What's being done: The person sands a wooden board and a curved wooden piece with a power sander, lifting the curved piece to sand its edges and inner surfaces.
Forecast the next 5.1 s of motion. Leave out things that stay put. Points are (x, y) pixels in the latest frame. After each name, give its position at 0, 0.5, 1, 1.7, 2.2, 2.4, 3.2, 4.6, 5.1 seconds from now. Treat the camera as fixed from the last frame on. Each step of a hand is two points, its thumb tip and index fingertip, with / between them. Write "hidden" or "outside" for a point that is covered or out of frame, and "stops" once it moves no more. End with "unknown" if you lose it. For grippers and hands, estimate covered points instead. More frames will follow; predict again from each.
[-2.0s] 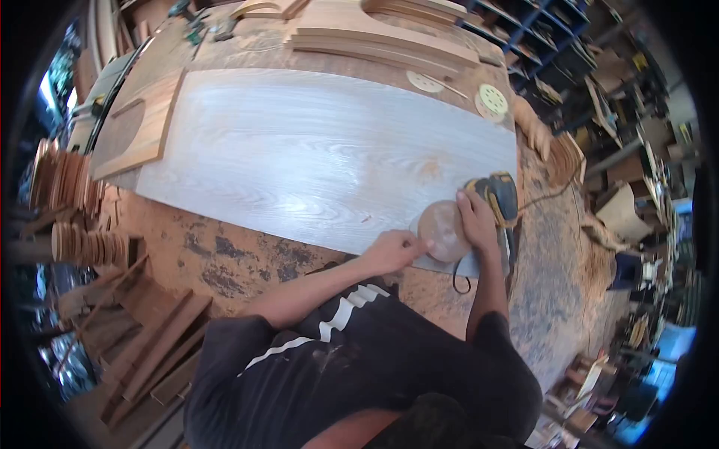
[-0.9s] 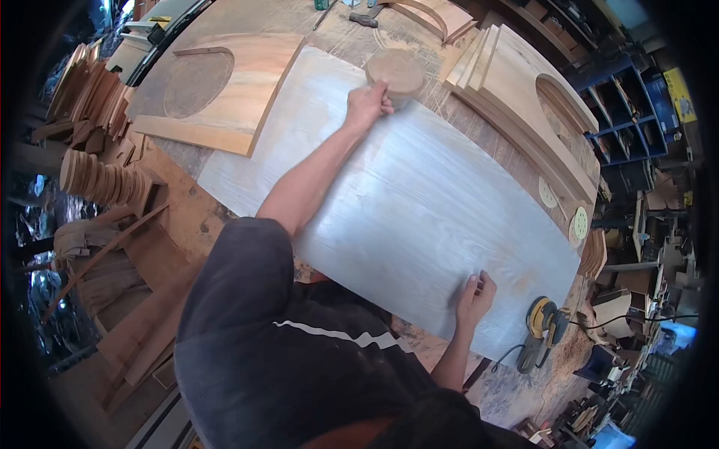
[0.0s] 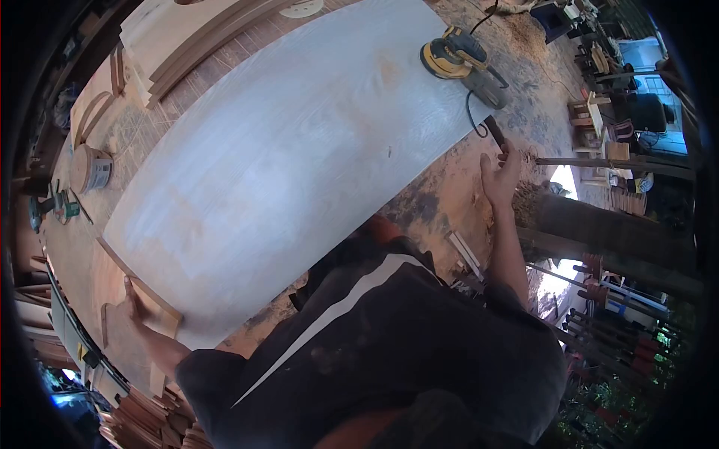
U-shaped wooden board with arch cutout: (135, 312) (199, 251) (334, 144) (321, 168) (315, 190) (304, 182) (298, 176) (295, 182) (288, 214)
yellow and black corded orbital sander: (452, 55) (450, 55) (431, 54) (434, 69) (358, 153) (345, 153) (289, 205) (256, 259) (241, 271)
left hand: (138, 272)/(125, 292) (222, 253)/(173, 268) (366, 139)/(308, 136) (344, 240)/(291, 222) (281, 278)/(243, 268) (221, 305)/(205, 307) (219, 310)/(214, 308) (225, 310)/(206, 310) (234, 327)/(201, 312)
right hand: (485, 156)/(506, 139) (463, 77)/(483, 45) (457, 55)/(444, 26) (468, 78)/(454, 45) (379, 198)/(346, 166) (352, 204)/(326, 171) (287, 261)/(257, 243) (255, 315)/(225, 307) (229, 333)/(203, 319)

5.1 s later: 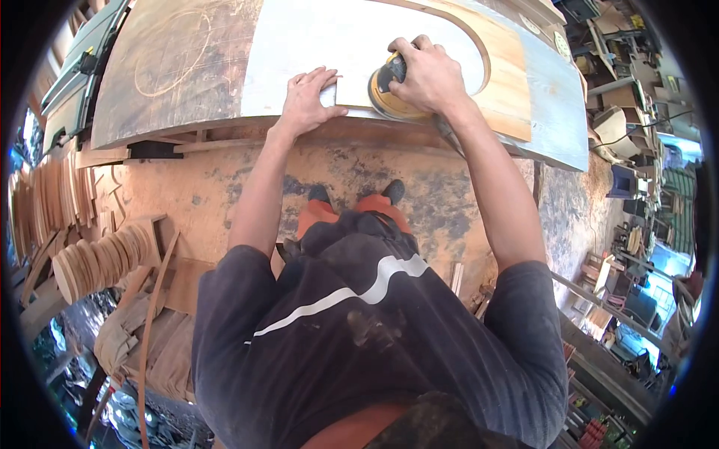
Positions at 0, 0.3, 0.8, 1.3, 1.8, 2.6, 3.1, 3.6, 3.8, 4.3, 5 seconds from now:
yellow and black corded orbital sander: (397, 86) (390, 82) (460, 104) (500, 97) (480, 100) (489, 101) (465, 90) (360, 83) (358, 82) (377, 80) (353, 69)
left hand: (344, 112)/(334, 70) (346, 109)/(336, 73) (341, 109)/(333, 72) (495, 133)/(487, 87) (484, 123)/(477, 95) (494, 127)/(489, 102) (436, 117)/(418, 64) (340, 108)/(332, 71) (341, 107)/(331, 73) (340, 109)/(332, 77) (341, 110)/(323, 69)
right hand: (398, 82)/(397, 48) (387, 80)/(385, 46) (459, 100)/(462, 69) (504, 94)/(517, 69) (540, 167)/(537, 166) (558, 184)/(564, 180) (465, 101)/(465, 56) (361, 80)/(358, 47) (354, 82)/(350, 46) (376, 81)/(376, 46) (356, 65)/(357, 33)

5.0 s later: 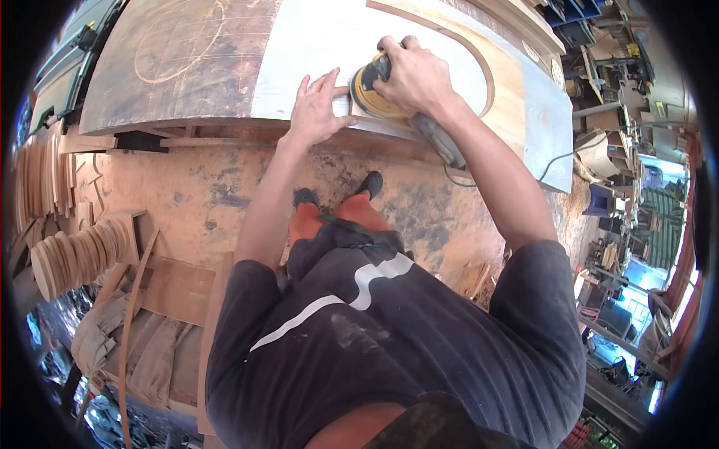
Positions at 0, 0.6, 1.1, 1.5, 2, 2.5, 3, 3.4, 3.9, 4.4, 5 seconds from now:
U-shaped wooden board with arch cutout: (506, 101) (508, 106) (509, 107) (507, 110) (510, 110) (515, 106) (511, 89) (505, 94) (496, 98) (496, 109) (488, 105)
yellow and black corded orbital sander: (379, 85) (381, 77) (400, 92) (426, 92) (449, 104) (473, 110) (497, 120) (501, 127) (511, 128) (528, 129) (535, 145)
left hand: (355, 122)/(341, 78) (357, 122)/(341, 77) (357, 122)/(346, 81) (352, 121)/(343, 78) (351, 121)/(343, 80) (355, 119)/(346, 82) (361, 124)/(346, 74) (441, 149)/(443, 103) (444, 142)/(444, 105) (451, 143)/(446, 108) (500, 144)/(490, 114)
right hand: (383, 82)/(388, 49) (379, 72)/(385, 42) (400, 85)/(407, 54) (428, 88)/(433, 61) (451, 101)/(458, 74) (476, 106)/(484, 84) (500, 114)/(509, 95) (503, 122)/(513, 103) (512, 123)/(522, 106) (532, 123)/(541, 108) (537, 142)/(543, 124)

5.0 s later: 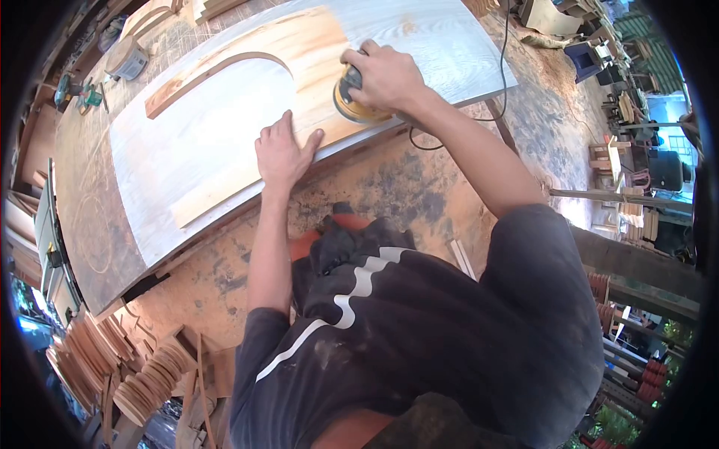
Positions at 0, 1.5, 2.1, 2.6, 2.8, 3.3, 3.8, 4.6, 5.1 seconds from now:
U-shaped wooden board with arch cutout: (317, 81) (314, 84) (311, 73) (305, 72) (299, 75) (291, 107) (290, 99) stops
yellow and black corded orbital sander: (358, 92) (340, 48) (308, 5) (233, 28) (199, 46) (149, 88) (137, 101) (134, 102) (138, 91)
left hand: (319, 130)/(286, 111) (302, 134)/(279, 117) (301, 136)/(280, 119) (299, 135)/(280, 119) (297, 134)/(279, 119) stops
right hand: (355, 88)/(348, 58) (329, 35)/(331, 10) outside (213, 13)/(219, 1) (185, 41)/(189, 33) (131, 87)/(131, 79) (119, 99)/(117, 91) (116, 101)/(111, 90) (123, 93)/(116, 80)

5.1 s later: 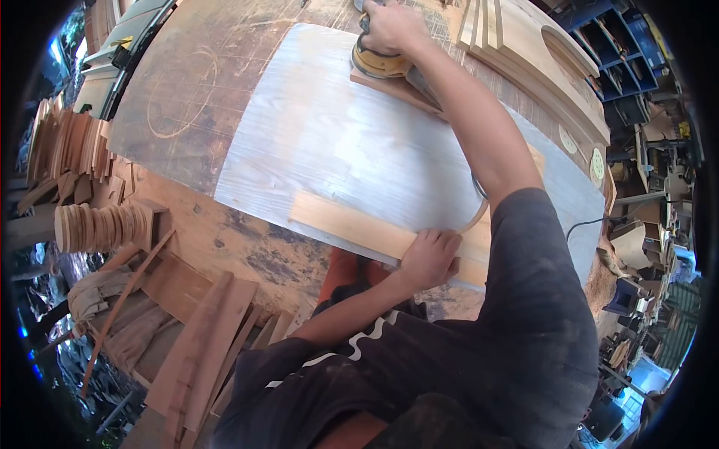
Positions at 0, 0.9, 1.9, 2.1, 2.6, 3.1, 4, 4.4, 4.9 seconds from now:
U-shaped wooden board with arch cutout: (477, 236) (484, 225) (496, 219) (496, 216) (503, 208) (495, 215) (502, 217) stops
yellow and black corded orbital sander: (380, 52) (423, 63) (455, 78) (459, 96) (487, 96) (473, 104) (511, 133) (515, 151) (528, 167)
right hand: (369, 35)/(370, 9) (416, 48)/(416, 23) (451, 64)/(451, 36) (461, 80)/(462, 51) (484, 81)/(489, 52) (470, 88)/(474, 58) (511, 119)/(519, 93) (516, 141)/(523, 112) (529, 156)/(537, 131)

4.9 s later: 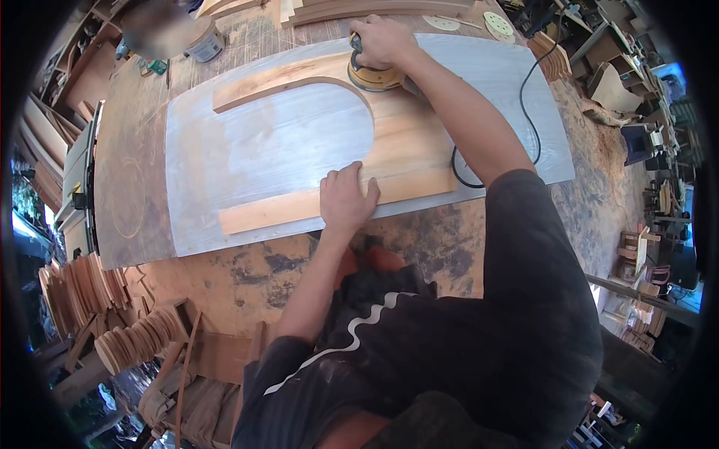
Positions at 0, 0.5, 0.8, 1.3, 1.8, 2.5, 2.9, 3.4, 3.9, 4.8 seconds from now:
yellow and black corded orbital sander: (373, 66) (372, 88) (375, 95) (358, 164) (376, 133) (388, 159) (411, 150) (404, 58) (403, 81) (426, 101)
left hand: (373, 181)/(359, 163) (374, 181)/(356, 163) (377, 181)/(349, 154) (383, 188)/(339, 146) (399, 156)/(378, 124) (402, 173)/(383, 136) (424, 164)/(403, 126) (427, 77)/(398, 54) (429, 99)/(395, 71) (425, 124)/(392, 98)
right hand: (363, 58)/(356, 34) (363, 79)/(354, 54) (366, 90)/(353, 62) (355, 171)/(341, 145) (370, 144)/(358, 111) (377, 162)/(369, 130) (406, 159)/(392, 129) (407, 60)/(387, 37) (406, 85)/(385, 61) (422, 95)/(411, 66)

